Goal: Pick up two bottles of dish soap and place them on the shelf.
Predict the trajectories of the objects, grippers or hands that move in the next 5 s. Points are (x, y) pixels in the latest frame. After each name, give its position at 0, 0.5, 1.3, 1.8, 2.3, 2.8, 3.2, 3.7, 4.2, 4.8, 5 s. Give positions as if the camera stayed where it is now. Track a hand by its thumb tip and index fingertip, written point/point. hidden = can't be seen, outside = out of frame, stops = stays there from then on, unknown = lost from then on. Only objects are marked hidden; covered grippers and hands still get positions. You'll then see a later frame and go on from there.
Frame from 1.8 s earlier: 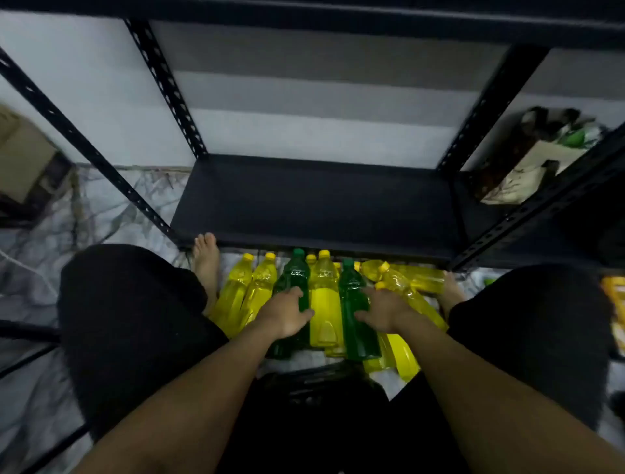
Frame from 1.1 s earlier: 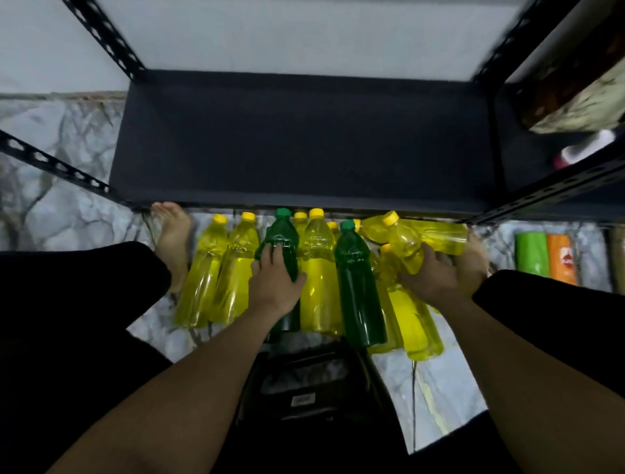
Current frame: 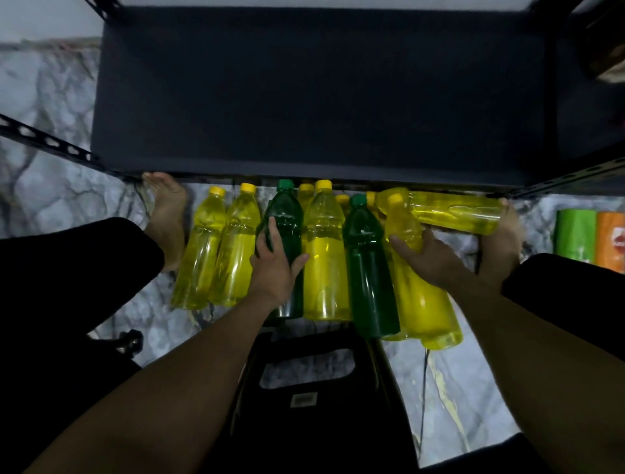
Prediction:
green dish soap bottle: (283, 246) (283, 248) (283, 230) (151, 227) hidden hidden hidden hidden hidden hidden hidden
left hand: (307, 253)/(268, 219) (320, 259)/(268, 216) (304, 246)/(247, 165) unknown
right hand: (391, 235)/(414, 231) (380, 250)/(418, 235) (378, 236)/(416, 208) unknown

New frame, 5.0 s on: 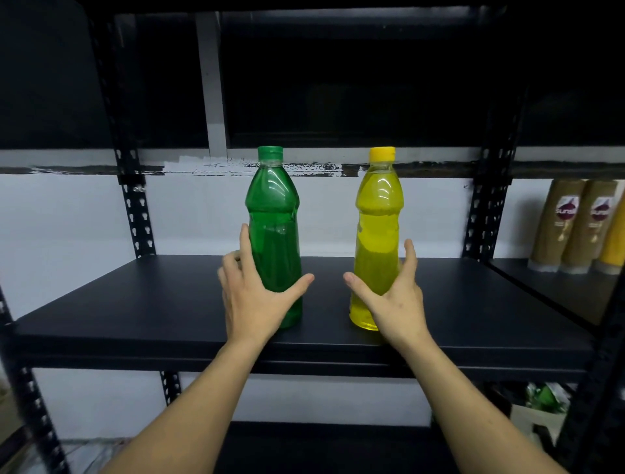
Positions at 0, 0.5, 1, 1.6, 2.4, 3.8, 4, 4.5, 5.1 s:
green dish soap bottle: (275, 238) (280, 239) (278, 238) (278, 237) (276, 234) (312, 230) (338, 229) (384, 222) (401, 212)
yellow dish soap bottle: (377, 239) (374, 239) (365, 238) (366, 237) (364, 233) (403, 232) (426, 230) (455, 221) (455, 212)
left hand: (313, 277)/(243, 224) (302, 278)/(245, 235) (302, 278)/(261, 241) (291, 279)/(260, 249) (286, 269)/(252, 246) (333, 291)/(290, 226) (355, 291)/(316, 226) (399, 279)/(362, 220) (413, 260)/(382, 213)
right hand: (347, 274)/(407, 235) (344, 275)/(391, 248) (342, 276)/(383, 251) (343, 273)/(383, 249) (357, 268)/(390, 249) (373, 293)/(411, 264) (395, 290)/(442, 254) (422, 272)/(471, 252) (427, 257)/(469, 240)

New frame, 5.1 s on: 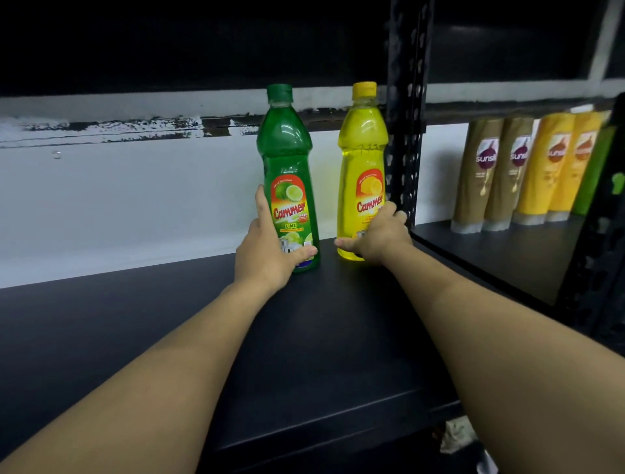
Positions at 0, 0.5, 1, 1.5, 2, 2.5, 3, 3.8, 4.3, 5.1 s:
green dish soap bottle: (289, 180) (299, 174) (300, 175) (302, 174) (302, 173) (301, 172) (301, 171) (266, 228) stops
yellow dish soap bottle: (362, 173) (361, 169) (361, 169) (360, 170) (361, 168) (361, 168) (361, 167) (356, 218) stops
left hand: (316, 247)/(263, 185) (324, 235)/(272, 181) (314, 235)/(273, 182) (314, 233)/(275, 184) (317, 233)/(274, 182) (319, 238)/(279, 178) (319, 241)/(279, 177) (261, 412)/(247, 319) outside outside
right hand: (336, 239)/(385, 208) (337, 231)/(389, 196) (351, 236)/(394, 188) (351, 236)/(396, 186) (351, 232)/(397, 184) (350, 217)/(390, 171) (349, 217)/(387, 164) (273, 395)/(290, 305) outside outside

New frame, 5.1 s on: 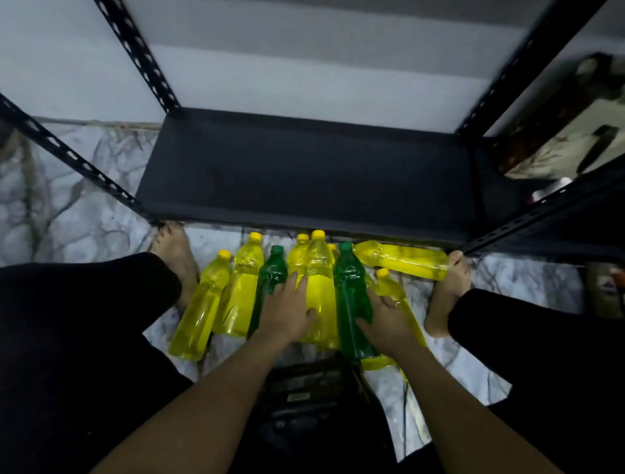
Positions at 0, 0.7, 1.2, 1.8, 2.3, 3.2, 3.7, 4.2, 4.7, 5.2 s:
yellow dish soap bottle: (319, 286) (320, 279) (320, 276) (321, 279) (319, 280) (282, 226) outside hidden hidden hidden
green dish soap bottle: (353, 301) (349, 294) (350, 294) (351, 298) (352, 299) (350, 251) hidden hidden hidden hidden
left hand: (316, 308)/(305, 272) (342, 303)/(311, 269) (347, 302)/(311, 270) (340, 308)/(310, 267) (330, 314)/(306, 262) (301, 263)/(245, 198) unknown
right hand: (359, 319)/(371, 286) (344, 309)/(370, 287) (339, 325)/(374, 289) (339, 330)/(367, 317) (343, 323)/(374, 293) (345, 290)/(390, 221) unknown

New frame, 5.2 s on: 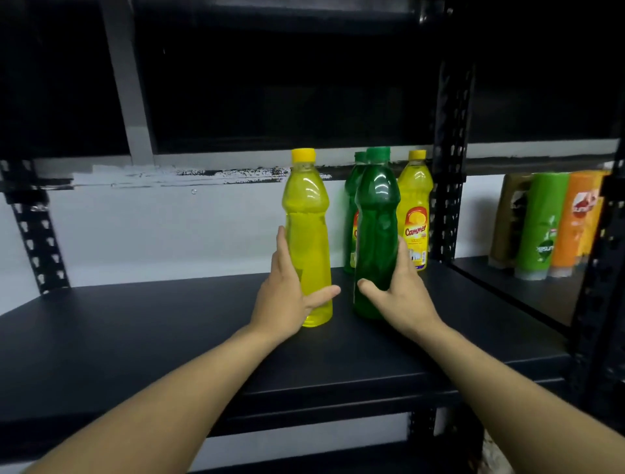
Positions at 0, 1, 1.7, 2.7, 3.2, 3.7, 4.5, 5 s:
yellow dish soap bottle: (309, 238) (308, 233) (311, 233) (314, 232) (329, 239) (359, 240) (381, 221) (381, 217)
green dish soap bottle: (376, 235) (381, 232) (386, 228) (387, 229) (403, 232) (442, 229) (429, 218) (426, 214)
left hand: (341, 287)/(282, 224) (332, 275)/(292, 251) (324, 268)/(290, 243) (346, 279)/(285, 225) (355, 293)/(299, 231) (378, 307)/(330, 234) (397, 279)/(353, 222) (397, 281)/(355, 224)
right hand: (356, 282)/(394, 231) (366, 276)/(410, 233) (378, 266)/(410, 236) (365, 275)/(413, 236) (385, 279)/(433, 237) (427, 278)/(476, 240) (413, 266)/(458, 234) (409, 271)/(454, 231)

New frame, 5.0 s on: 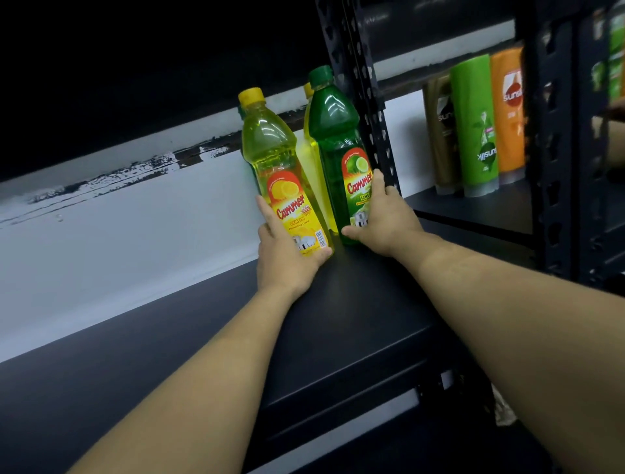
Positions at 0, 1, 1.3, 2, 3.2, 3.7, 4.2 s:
yellow dish soap bottle: (282, 176) (284, 176) (284, 175) (266, 183) hidden hidden hidden
left hand: (330, 246)/(258, 195) (324, 245)/(260, 194) (326, 247)/(259, 195) (298, 301)/(279, 263) outside outside outside
right hand: (343, 230)/(380, 167) (348, 224)/(380, 164) (350, 229)/(381, 162) (338, 278)/(341, 221) outside outside outside

